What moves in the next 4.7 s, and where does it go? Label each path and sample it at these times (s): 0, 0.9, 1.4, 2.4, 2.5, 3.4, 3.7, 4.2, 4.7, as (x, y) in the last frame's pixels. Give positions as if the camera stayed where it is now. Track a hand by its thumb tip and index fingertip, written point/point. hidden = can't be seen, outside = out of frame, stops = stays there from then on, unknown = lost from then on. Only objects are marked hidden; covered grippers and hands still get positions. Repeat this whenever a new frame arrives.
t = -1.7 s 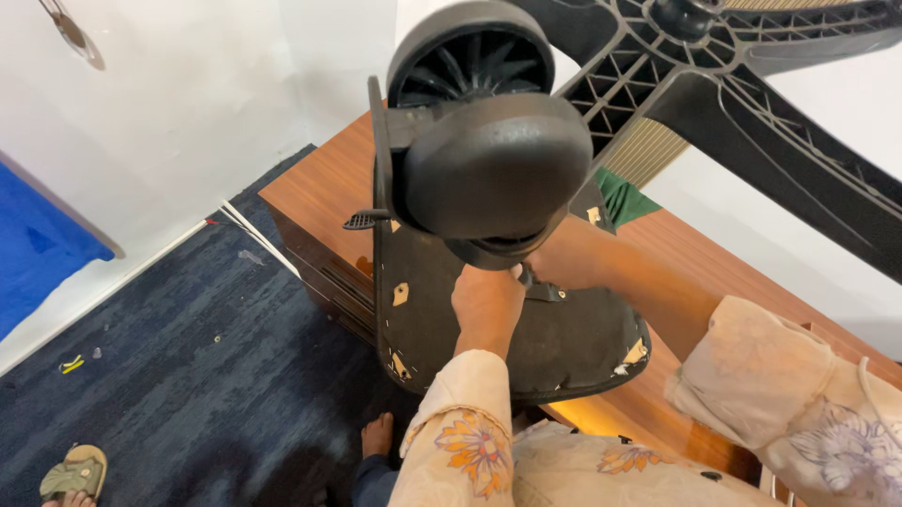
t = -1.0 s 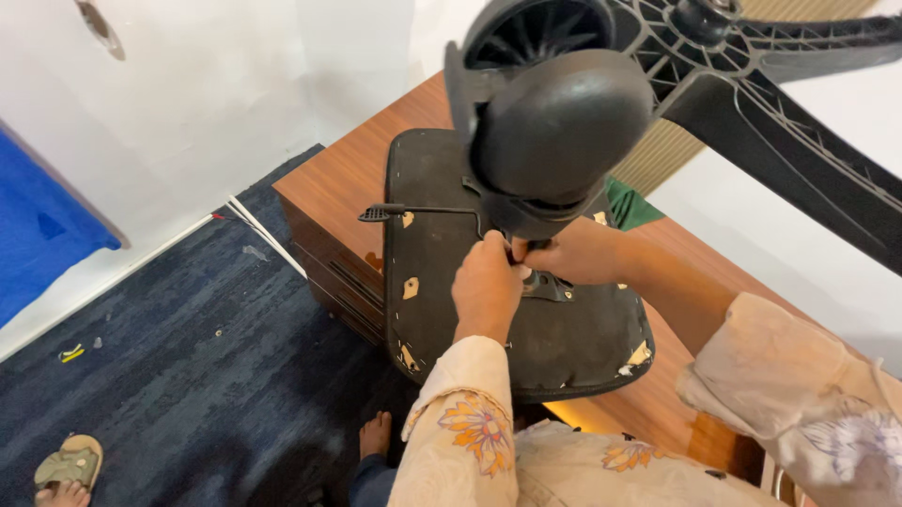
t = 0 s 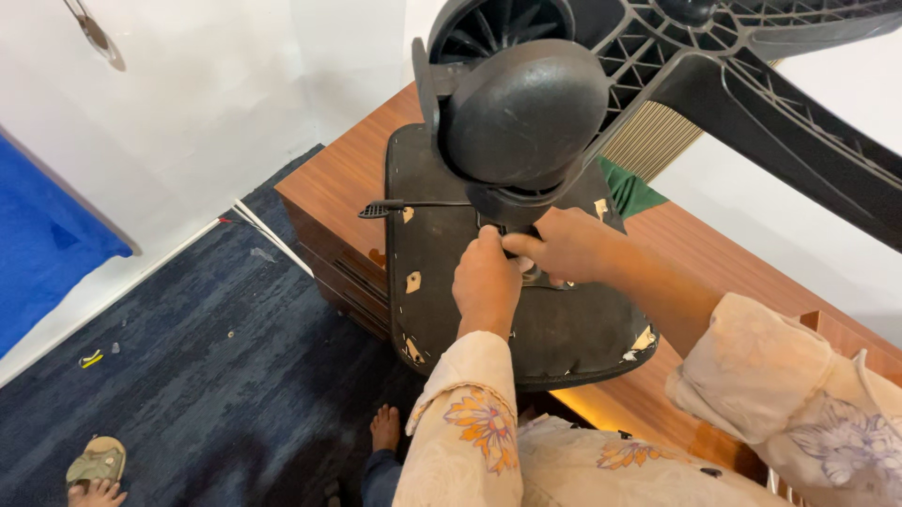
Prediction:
right hand: (532, 259)/(532, 250) (522, 251)/(513, 240) (526, 244)/(541, 216) (514, 242)/(515, 242) (513, 236)/(512, 238) (529, 244)/(537, 239) (521, 240)/(537, 229) (521, 251)/(515, 235) (518, 249)/(511, 236)

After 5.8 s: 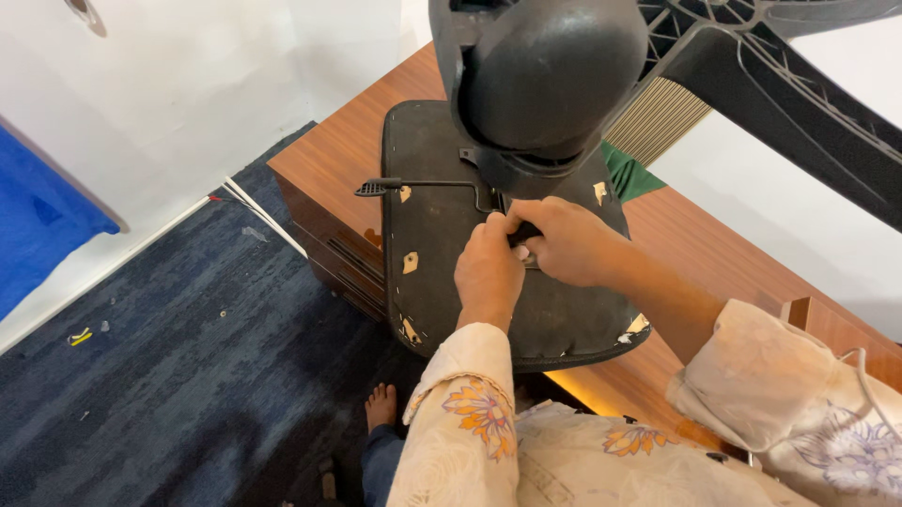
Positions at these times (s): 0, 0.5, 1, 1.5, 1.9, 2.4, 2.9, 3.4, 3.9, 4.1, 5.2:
black-handled screwdriver: (519, 235) (529, 234) (549, 264) (534, 236) (534, 233) (533, 238) (513, 242) (518, 237) stops
left hand: (523, 247)/(507, 234) (530, 250)/(518, 227) (538, 271)/(536, 254) (539, 251)/(514, 233) (539, 249)/(521, 230) (537, 255)/(520, 234) (648, 323)/(646, 279) (393, 378)/(393, 366) (393, 374)/(394, 360) stops
right hand: (518, 247)/(508, 226) (533, 247)/(529, 229) (549, 283)/(549, 267) (536, 248)/(533, 215) (601, 264)/(589, 219) (560, 244)/(552, 210) (533, 234)/(525, 214) (542, 232)/(532, 211) (540, 232)/(528, 213) (542, 232)/(528, 213) (552, 223)/(538, 208)

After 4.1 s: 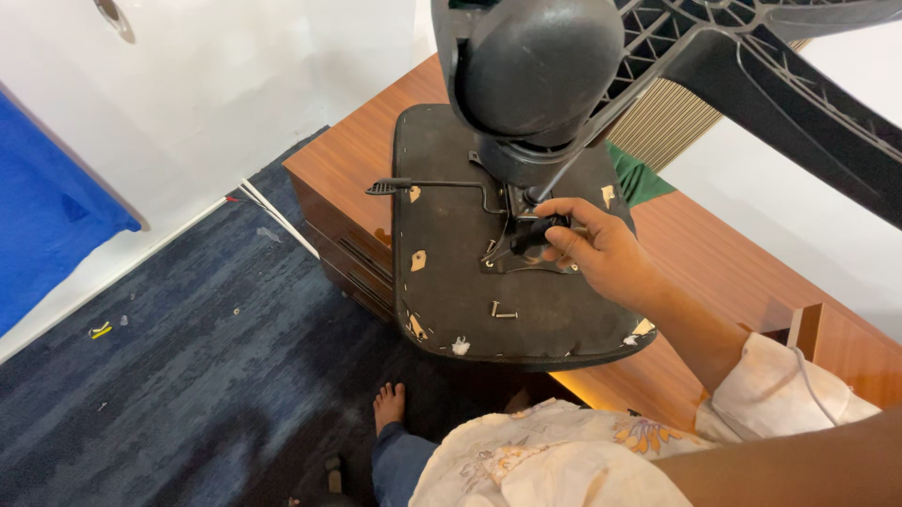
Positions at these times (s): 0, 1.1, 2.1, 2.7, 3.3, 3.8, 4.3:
left hand: (402, 376)/(405, 361) (402, 377)/(406, 358) (463, 371)/(466, 357) (648, 250)/(637, 245) (539, 246)/(524, 217) (535, 246)/(511, 237) (531, 248)/(512, 242)
right hand: (553, 234)/(541, 216) (564, 226)/(550, 211) (577, 220)/(563, 207) (556, 228)/(560, 194) (557, 227)/(556, 198) (543, 231)/(547, 206) (541, 239)/(543, 218)

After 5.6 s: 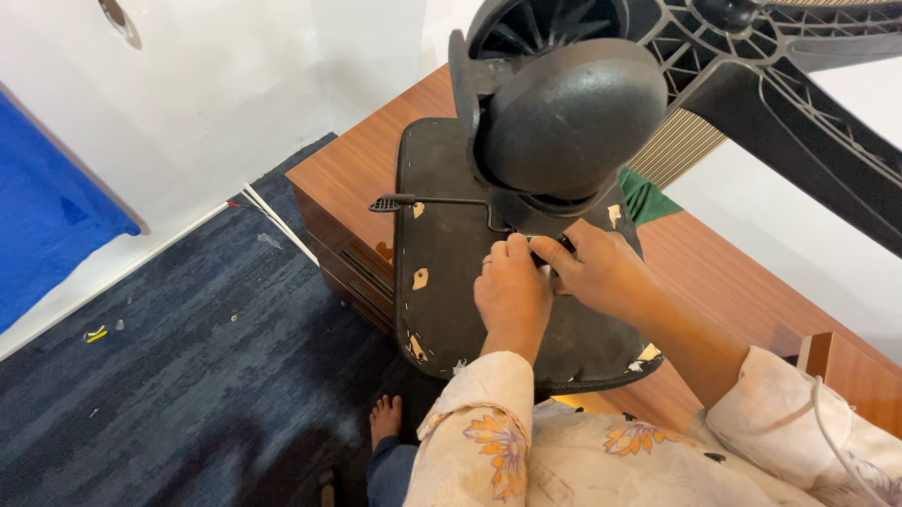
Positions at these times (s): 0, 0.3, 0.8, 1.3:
left hand: (543, 267)/(522, 249) (550, 268)/(540, 254) (551, 266)/(546, 250) (550, 269)/(530, 255)
right hand: (539, 246)/(562, 255) (547, 255)/(550, 241) (555, 253)/(566, 233) (547, 254)/(561, 241)

